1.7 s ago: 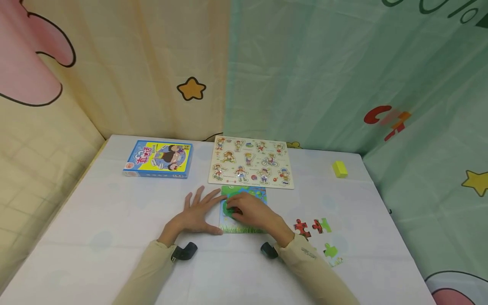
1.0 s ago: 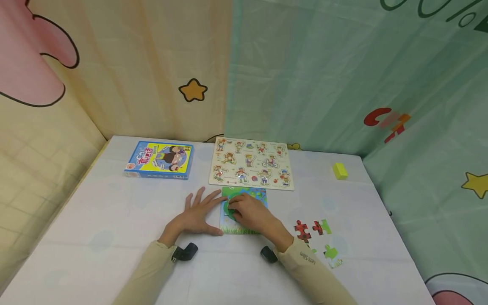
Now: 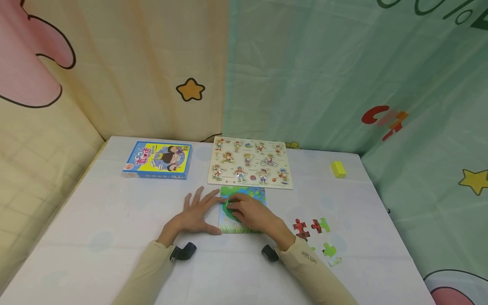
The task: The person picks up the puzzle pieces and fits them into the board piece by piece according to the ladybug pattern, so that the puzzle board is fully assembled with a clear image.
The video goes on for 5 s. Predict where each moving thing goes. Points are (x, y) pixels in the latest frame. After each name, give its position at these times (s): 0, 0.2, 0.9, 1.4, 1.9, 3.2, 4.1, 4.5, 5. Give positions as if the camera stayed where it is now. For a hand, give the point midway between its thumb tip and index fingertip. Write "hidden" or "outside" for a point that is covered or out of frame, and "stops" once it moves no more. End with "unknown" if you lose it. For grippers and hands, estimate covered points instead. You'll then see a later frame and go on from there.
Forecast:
red ladybug body puzzle piece: (301, 229) (301, 229) (301, 229) (301, 229) (301, 230) (302, 226) (260, 212) (244, 207) (244, 205)
right hand: (227, 212) (228, 213) (248, 216) (277, 224) (295, 232) (298, 225) (258, 208) (244, 204) (241, 203)

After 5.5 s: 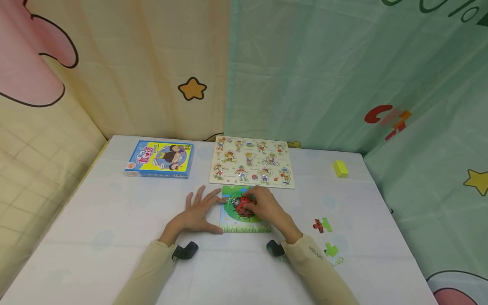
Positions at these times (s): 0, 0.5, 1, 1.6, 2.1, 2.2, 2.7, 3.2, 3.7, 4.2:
right hand: (241, 203) (240, 203) (241, 206) (256, 214) (296, 220) (303, 221) (325, 224) stops

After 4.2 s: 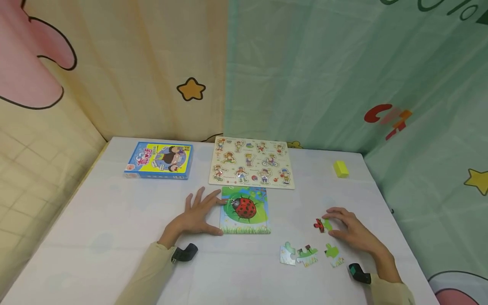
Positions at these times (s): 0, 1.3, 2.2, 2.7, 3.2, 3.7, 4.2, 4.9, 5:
red and green puzzle piece: (323, 225) (265, 212) (259, 209) stops
right hand: (325, 228) (268, 216) (259, 213) (259, 213) (258, 213) (255, 212) (256, 211) (259, 209) (261, 206)

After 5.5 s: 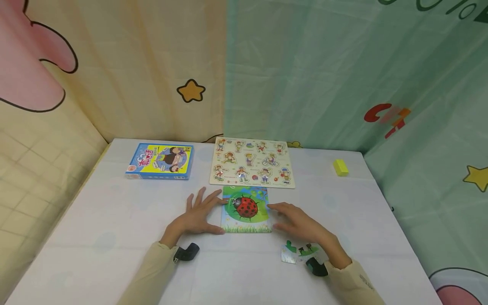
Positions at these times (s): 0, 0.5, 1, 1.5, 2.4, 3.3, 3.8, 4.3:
pale blue corner puzzle piece: (289, 252) (289, 252) (289, 253) (289, 253) (276, 240) (235, 222) (231, 223) (231, 223)
right hand: (269, 218) (289, 249) (291, 258) (291, 258) (279, 245) (239, 224) (233, 225) (233, 225)

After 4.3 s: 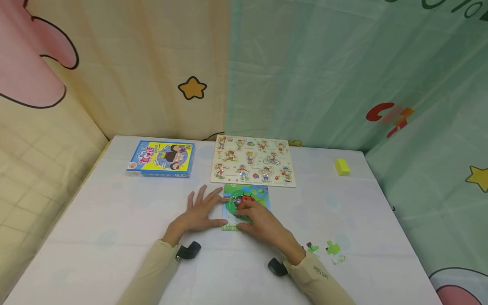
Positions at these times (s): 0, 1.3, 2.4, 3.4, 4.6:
grass puzzle piece with ladybug legs: (311, 248) (311, 248) (308, 252) (307, 249) (283, 229)
right hand: (234, 223) (257, 234) (301, 252) (303, 252) (277, 233)

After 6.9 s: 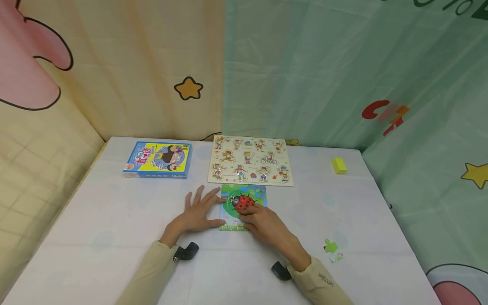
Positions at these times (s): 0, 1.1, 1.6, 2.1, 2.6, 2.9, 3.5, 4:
light green corner puzzle piece: (332, 250) (332, 250) (332, 250) (332, 250) (332, 250) (332, 249) (333, 245) (321, 232)
right hand: (240, 224) (242, 223) (270, 231) (309, 241) (326, 250) (328, 251) (328, 247) (319, 229)

